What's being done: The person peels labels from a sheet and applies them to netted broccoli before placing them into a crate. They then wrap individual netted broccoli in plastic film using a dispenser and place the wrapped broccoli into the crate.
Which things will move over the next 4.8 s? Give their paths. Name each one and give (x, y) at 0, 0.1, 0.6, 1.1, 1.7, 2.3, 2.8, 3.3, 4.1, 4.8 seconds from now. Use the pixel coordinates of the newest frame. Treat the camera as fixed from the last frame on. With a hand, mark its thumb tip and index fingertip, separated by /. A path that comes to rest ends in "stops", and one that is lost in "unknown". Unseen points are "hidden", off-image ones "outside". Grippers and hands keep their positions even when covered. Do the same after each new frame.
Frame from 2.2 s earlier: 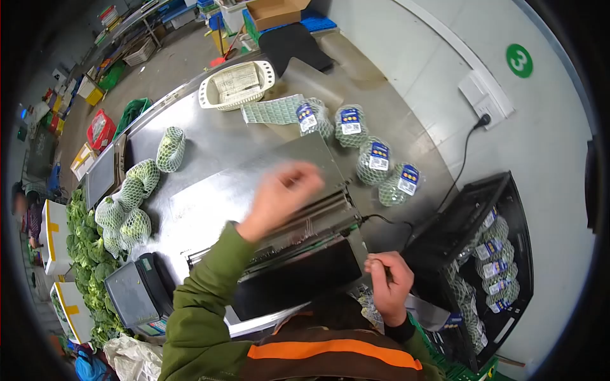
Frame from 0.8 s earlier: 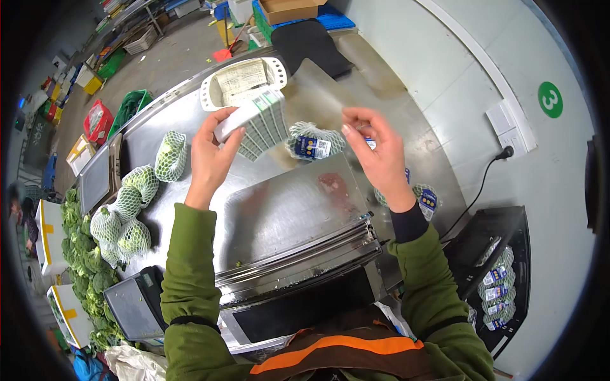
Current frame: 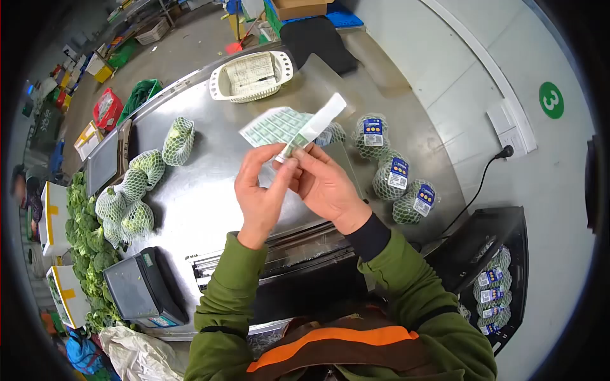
sheet of green stickers: (284, 129) (299, 145) (306, 187) (310, 202) (259, 208) (240, 258) (245, 253) (258, 275) (307, 206) (282, 228)
left hand: (293, 164)/(279, 149) (282, 162)/(280, 157) (290, 168)/(283, 169) (299, 184)/(292, 180) (210, 190)/(213, 190) (167, 222)/(162, 206) (181, 216)/(172, 203) (186, 220)/(176, 205) (272, 196)/(257, 181) (274, 214)/(266, 173)
right hand: (300, 146)/(296, 147) (309, 159)/(311, 160) (312, 171)/(310, 153) (333, 147)/(334, 143) (380, 120)/(385, 122) (401, 159)/(400, 156) (396, 155)/(390, 145) (429, 181)/(422, 176) (408, 157)/(416, 154) (321, 215)/(304, 199)

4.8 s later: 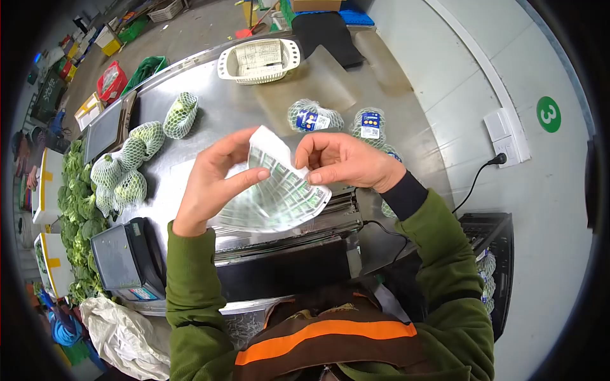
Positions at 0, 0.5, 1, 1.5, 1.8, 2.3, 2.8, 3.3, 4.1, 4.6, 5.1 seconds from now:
sheet of green stickers: (274, 189) (268, 207) (265, 216) (271, 192) (243, 187) (208, 196) (216, 195) (231, 206) (240, 193) (258, 191) (230, 116)
left hand: (268, 175)/(265, 137) (247, 174)/(243, 155) (234, 160)/(234, 165) (251, 148)/(251, 156) (203, 152)/(208, 155) (159, 169)/(164, 167) (175, 167)/(178, 175) (191, 171)/(194, 178) (207, 164)/(206, 168) (242, 155)/(240, 156) (206, 110)/(204, 109)
right hand: (312, 180)/(298, 164) (287, 165)/(285, 157) (285, 167)/(287, 157) (296, 154)/(295, 149) (373, 105)/(372, 107) (365, 113)/(373, 118) (295, 119)/(292, 107) (297, 117)/(291, 110) (293, 85)/(301, 70) (266, 154)/(267, 147) (522, 212)/(516, 211)

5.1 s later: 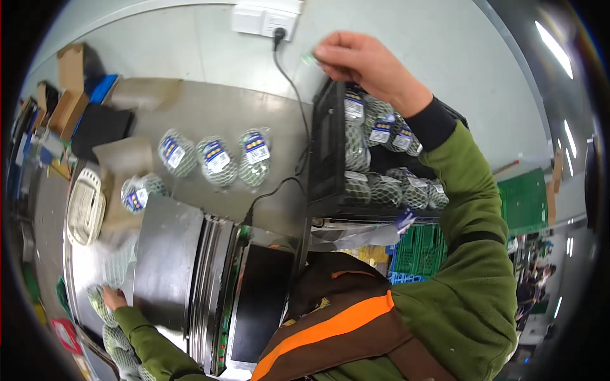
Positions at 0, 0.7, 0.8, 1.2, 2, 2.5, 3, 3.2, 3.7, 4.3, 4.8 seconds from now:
sheet of green stickers: (118, 265) hidden hidden hidden (133, 255) hidden hidden hidden hidden hidden hidden
wrapped netted broccoli: (216, 160) (216, 160) (216, 160) (216, 160) (218, 154) (197, 120) (273, 133) (305, 137) (448, 115) (405, 160) (410, 156)
wrapped netted broccoli: (254, 156) (254, 156) (254, 156) (254, 156) (251, 147) (388, 74) (388, 149) (384, 152) (450, 155) (394, 155) (382, 150)
left hand: (107, 282)/(106, 282) (189, 195)/(179, 190) (205, 191)/(195, 185) (184, 186)/(178, 186) (222, 142)/(221, 153) (173, 129)/(187, 123) (253, 154)/(268, 133) (294, 159)/(301, 141) (452, 155)/(449, 104) (393, 173)/(409, 149) (411, 147)/(416, 110)
right hand: (319, 51)/(317, 58) (374, 144)/(370, 143) (366, 146)/(364, 144) (339, 89)/(336, 83) (244, 149)/(256, 122) (394, 98)/(384, 31) (397, 163)/(389, 125) (393, 169)/(383, 129) (458, 134)/(447, 106) (417, 176)/(416, 142) (435, 175)/(422, 142)

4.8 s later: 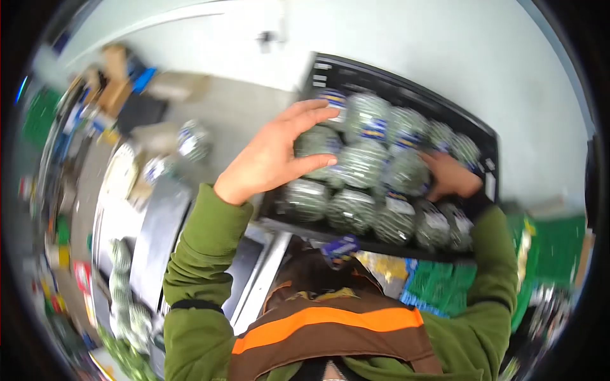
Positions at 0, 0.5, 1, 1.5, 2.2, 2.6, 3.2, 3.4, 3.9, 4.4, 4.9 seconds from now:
wrapped netted broccoli: (160, 170) (160, 170) (158, 168) (113, 162) (284, 152) (472, 140) (500, 171) (493, 175) (470, 180) (469, 182) (465, 188)
wrapped netted broccoli: (193, 141) (193, 141) (189, 133) (416, 92) (439, 185) (485, 202) (467, 193) (456, 190) (451, 189) (449, 189) (444, 184)
left hand: (330, 162)/(341, 112) (135, 167)/(138, 178) (153, 160)/(160, 162) (99, 178)/(110, 161) (205, 167)/(224, 134) (478, 126)/(454, 101) (454, 200)/(472, 173) (442, 204)/(458, 174) (440, 196)/(452, 168) (439, 198)/(453, 168) (467, 162)/(461, 132)
right hand: (432, 198)/(421, 154) (183, 123)/(191, 97) (175, 141)/(187, 122) (429, 119)/(435, 69) (444, 209)/(445, 166) (503, 176)/(503, 134) (491, 194)/(515, 157) (484, 191)/(510, 160) (471, 199)/(482, 162) (464, 197)/(475, 163) (462, 203)/(473, 177)

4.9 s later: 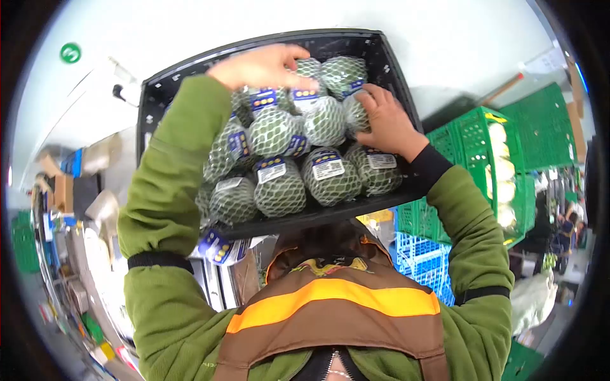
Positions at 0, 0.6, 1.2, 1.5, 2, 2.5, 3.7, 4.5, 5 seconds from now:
wrapped netted broccoli: (357, 112) (367, 114) (368, 113) (366, 115) (366, 115) (366, 115) (366, 115) (363, 116) (383, 201)
wrapped netted broccoli: (324, 122) (324, 122) (323, 122) (325, 122) (325, 122) (325, 122) (325, 122) (317, 127) (337, 198)
wrapped netted broccoli: (276, 131) (276, 131) (275, 135) (275, 134) (275, 134) (275, 134) (275, 134) (267, 137) (301, 222)
wrapped netted broccoli: (227, 148) (227, 148) (222, 149) (222, 150) (222, 150) (222, 150) (222, 150) (218, 151) (319, 258)
black plastic crate: (281, 133) (275, 134) (280, 142) (272, 145) (274, 138) (273, 138) (274, 142) (268, 141) (331, 179)
left hand: (313, 87)/(305, 57) (218, 192)/(216, 177) (134, 161)/(139, 160) (135, 189)/(139, 196) (217, 255)/(210, 249) (216, 255)/(218, 246) (220, 246)/(226, 246) (140, 151)/(141, 161) (276, 173)/(259, 169)
right hand: (361, 132)/(359, 96) (402, 100)/(404, 83) (405, 100)/(399, 106) (407, 99)/(398, 102) (406, 97)/(397, 100) (407, 98)/(397, 102) (407, 99)/(398, 100) (401, 106)/(394, 111) (447, 256)/(440, 248)

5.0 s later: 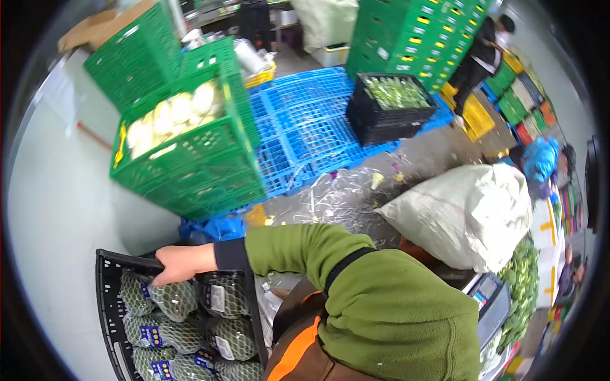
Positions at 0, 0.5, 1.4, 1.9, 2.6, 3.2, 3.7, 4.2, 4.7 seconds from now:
wrapped netted broccoli: (174, 296) (355, 172) (466, 101) (488, 93) (491, 94) (465, 97) (446, 93) (447, 97) hidden
wrapped netted broccoli: (181, 334) (330, 196) (452, 93) (478, 89) (483, 89) (456, 96) (438, 93) (439, 96) hidden
wrapped netted broccoli: (193, 368) (305, 227) (431, 88) (465, 87) (470, 85) (447, 97) (430, 94) (430, 95) hidden
wrapped netted broccoli: (217, 358) (287, 266) (420, 73) (456, 76) (462, 74) (438, 93) (422, 93) (420, 95) hidden
black plastic crate: (181, 324) (315, 205) (422, 95) (454, 93) (457, 93) (434, 107) (418, 106) stops
left hand: (171, 380)/outside (199, 273)/(192, 281) (382, 49)/(377, 51) (431, 59)/(428, 60) (442, 55)/(434, 55) (412, 91)/(412, 93) (397, 94)/(393, 96) (442, 148)/(432, 152) (427, 174)/(425, 179)
right hand: (159, 286)/(169, 273) (375, 153)/(372, 151) (468, 118)/(468, 124) (488, 113)/(487, 117) (488, 119)/(487, 122) (464, 112)/(463, 113) (445, 107)/(445, 109) (457, 144)/(455, 140) (454, 126)/(453, 125)

